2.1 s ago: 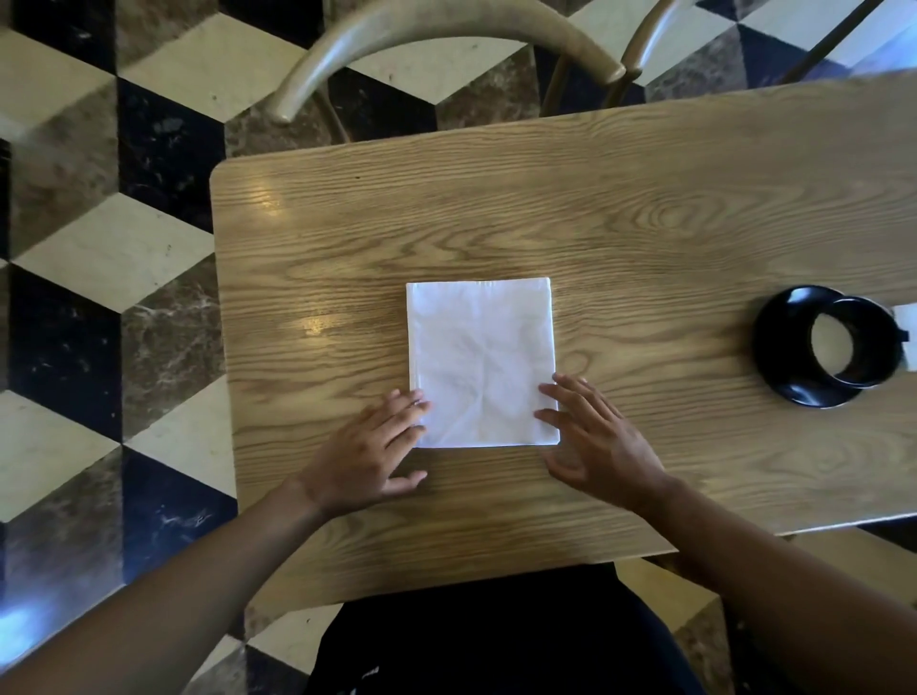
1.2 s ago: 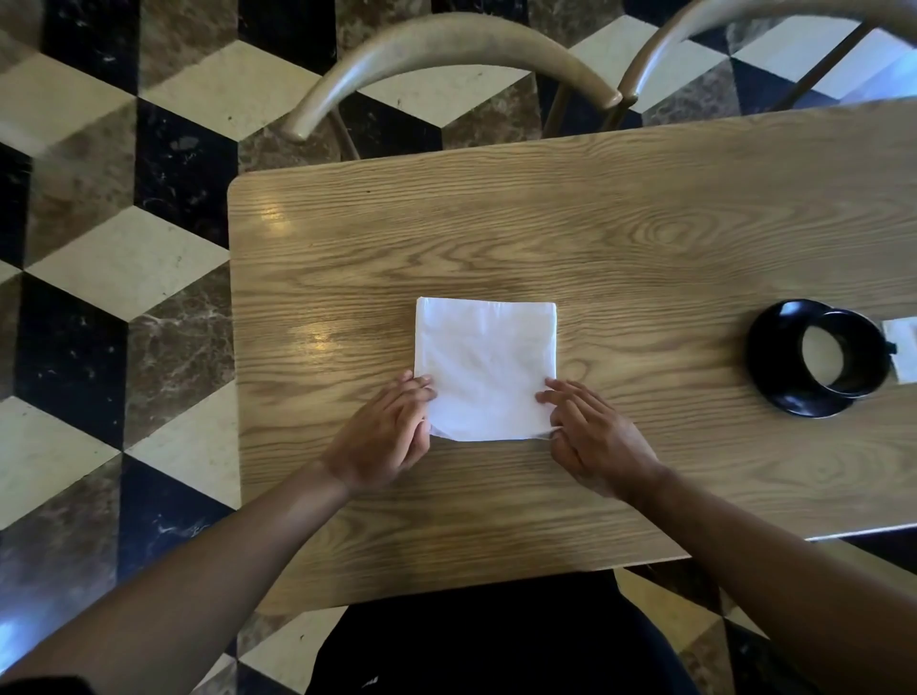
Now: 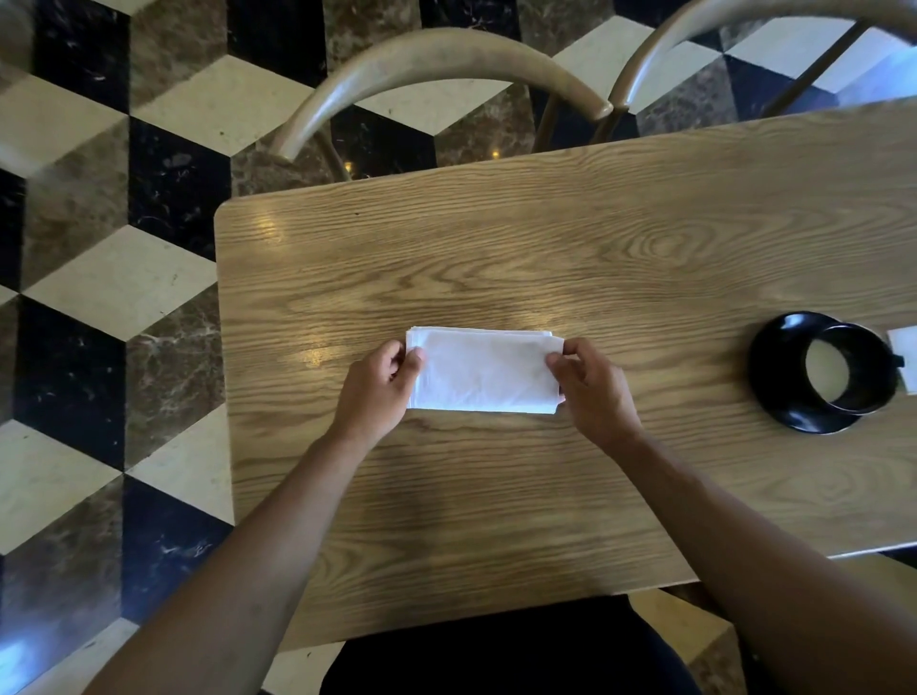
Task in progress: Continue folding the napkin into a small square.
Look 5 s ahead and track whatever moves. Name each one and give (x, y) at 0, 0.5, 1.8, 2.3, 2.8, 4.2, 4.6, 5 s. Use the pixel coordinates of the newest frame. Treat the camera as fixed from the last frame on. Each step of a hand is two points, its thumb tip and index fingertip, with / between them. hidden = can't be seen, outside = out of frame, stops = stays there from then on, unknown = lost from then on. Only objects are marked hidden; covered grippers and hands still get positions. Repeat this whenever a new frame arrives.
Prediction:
white cloth napkin: (483, 370) (485, 368) (478, 370) (482, 372) (473, 373) (482, 436) (482, 428) (478, 412)
left hand: (418, 350)/(396, 379) (420, 337)/(407, 364) (467, 362)/(455, 317) (471, 371)/(454, 317) (409, 376)/(398, 346) (447, 493)/(458, 464) (452, 472)/(457, 450) (449, 437)/(445, 453)
right hand: (554, 355)/(555, 364) (553, 345)/(557, 358) (484, 364)/(498, 321) (487, 369)/(515, 317) (526, 362)/(525, 337) (559, 480)/(538, 447) (514, 479)/(513, 453) (507, 434)/(520, 430)

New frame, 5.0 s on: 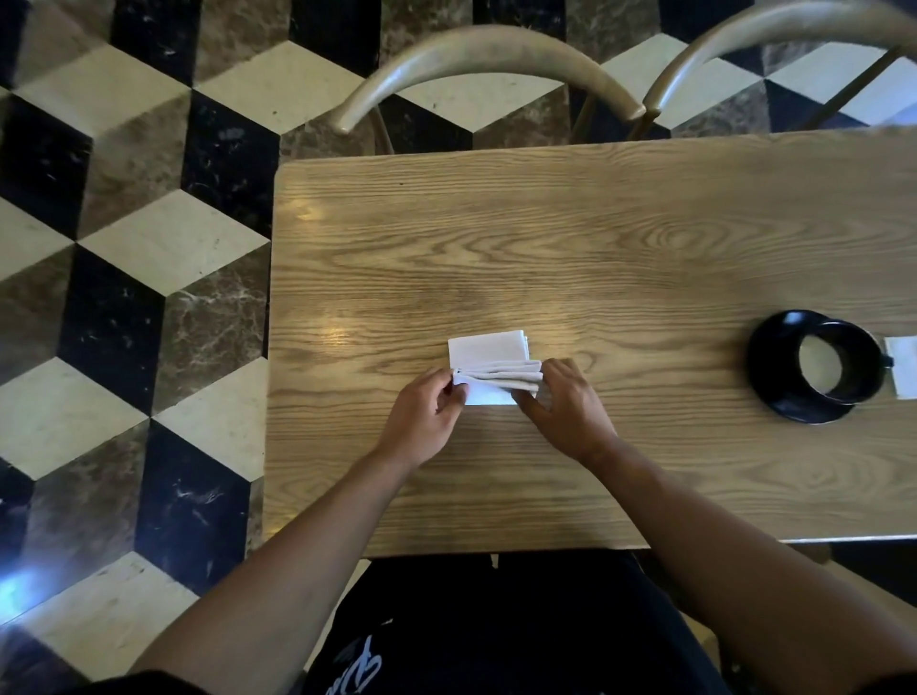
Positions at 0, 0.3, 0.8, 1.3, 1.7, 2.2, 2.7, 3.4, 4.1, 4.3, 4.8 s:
white cloth napkin: (491, 370) (488, 367) (488, 371) (488, 372) (489, 372) (487, 374) (489, 375) (490, 370) (485, 373) (487, 380) (515, 415)
left hand: (464, 386)/(459, 400) (460, 367)/(450, 392) (457, 359)/(444, 380) (454, 356)/(446, 387) (457, 358)/(438, 363) (490, 397)/(463, 338) (508, 409)/(466, 336) (507, 416)/(462, 337) (453, 374)/(445, 383) (453, 380)/(449, 392) (483, 413)/(487, 405)
right hand: (517, 389)/(528, 387) (518, 371)/(527, 371) (520, 352)/(533, 366) (520, 355)/(528, 376) (516, 355)/(532, 348) (499, 367)/(503, 328) (496, 370)/(505, 322) (498, 370)/(513, 321) (527, 364)/(531, 373) (524, 374)/(521, 390) (551, 420)/(549, 426)

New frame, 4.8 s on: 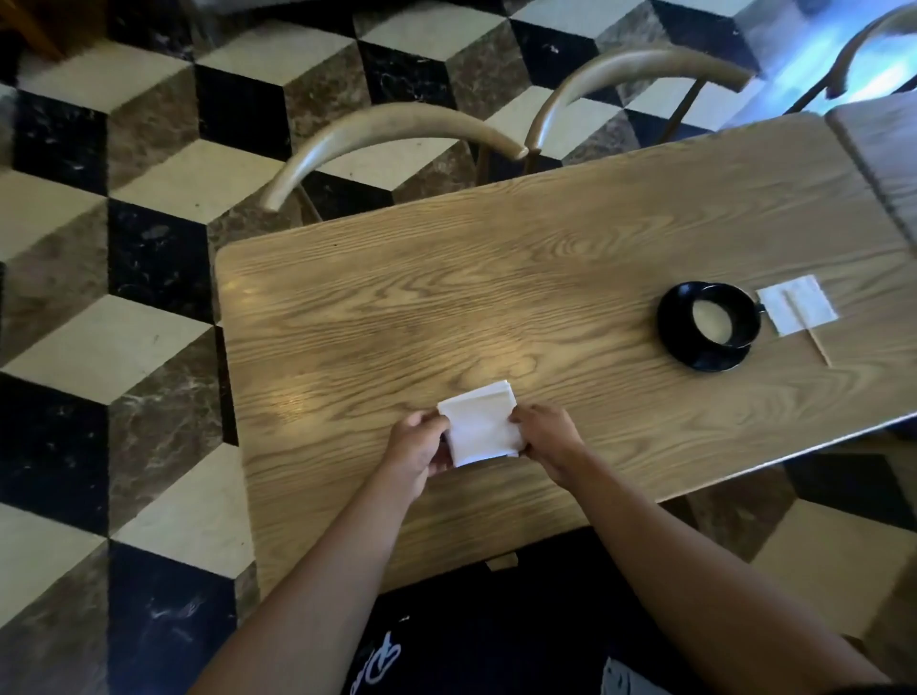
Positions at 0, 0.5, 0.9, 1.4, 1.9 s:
white cloth napkin: (480, 423) (576, 389) (603, 373) (603, 359) (602, 358)
left hand: (451, 428)/(453, 420) (552, 412)/(541, 383) (578, 402)/(575, 367) (578, 380)/(572, 355) (585, 404)/(582, 365)
right hand: (513, 419)/(511, 424) (612, 390)/(595, 387) (639, 369)/(625, 366) (640, 355)/(629, 359) (637, 373)/(626, 331)

